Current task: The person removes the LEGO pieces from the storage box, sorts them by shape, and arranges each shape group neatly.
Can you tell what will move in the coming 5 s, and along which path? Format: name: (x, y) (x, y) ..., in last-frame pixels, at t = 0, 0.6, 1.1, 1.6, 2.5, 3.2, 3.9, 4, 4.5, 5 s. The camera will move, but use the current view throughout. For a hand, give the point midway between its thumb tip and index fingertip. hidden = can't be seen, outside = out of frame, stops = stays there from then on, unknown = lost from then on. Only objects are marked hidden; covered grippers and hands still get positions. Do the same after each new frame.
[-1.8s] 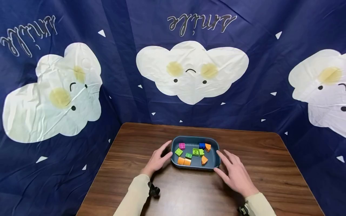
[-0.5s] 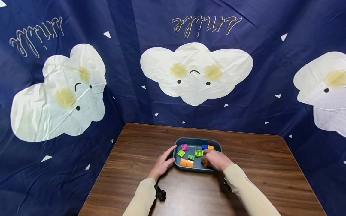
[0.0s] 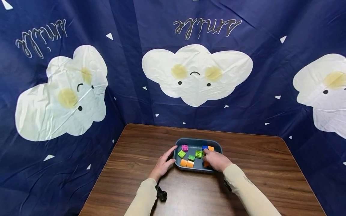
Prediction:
orange LEGO brick: (207, 164) (208, 157) (187, 179) (179, 177) stops
right hand: (202, 163) (204, 159) (184, 180) (176, 178) (174, 177) (174, 178) (184, 170) (186, 165) stops

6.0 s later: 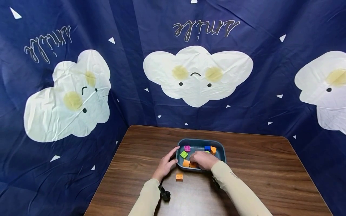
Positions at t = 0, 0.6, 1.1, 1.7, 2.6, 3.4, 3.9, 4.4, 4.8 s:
orange LEGO brick: (193, 165) (195, 162) (196, 160) (194, 170) (190, 183) (190, 181) (190, 179) stops
right hand: (189, 165) (190, 164) (189, 159) (186, 172) (183, 184) (186, 181) stops

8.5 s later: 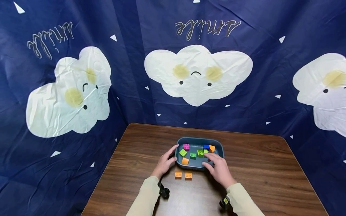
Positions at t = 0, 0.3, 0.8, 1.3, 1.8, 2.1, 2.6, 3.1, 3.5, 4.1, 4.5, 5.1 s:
orange LEGO brick: (185, 161) (185, 161) (185, 161) (185, 162) (187, 162) (188, 160) (192, 159) (197, 156) (199, 156) (201, 169) (199, 179) (200, 179)
right hand: (198, 160) (192, 158) (183, 160) (182, 163) (183, 163) (182, 161) (186, 159) (189, 157) (192, 156) (196, 170) (196, 181) (196, 181)

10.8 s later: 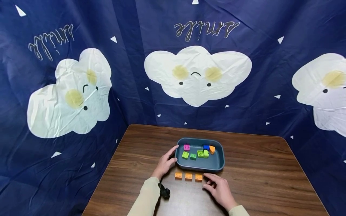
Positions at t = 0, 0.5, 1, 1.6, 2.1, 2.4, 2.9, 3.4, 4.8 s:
dark green LEGO brick: (193, 157) (193, 157) (193, 157) (193, 158) (194, 155) (195, 154) (201, 155) (208, 166) (210, 179)
right hand: (199, 181) (202, 160) (191, 155) (186, 160) (188, 156) (190, 155) (197, 156) (204, 167) (206, 181)

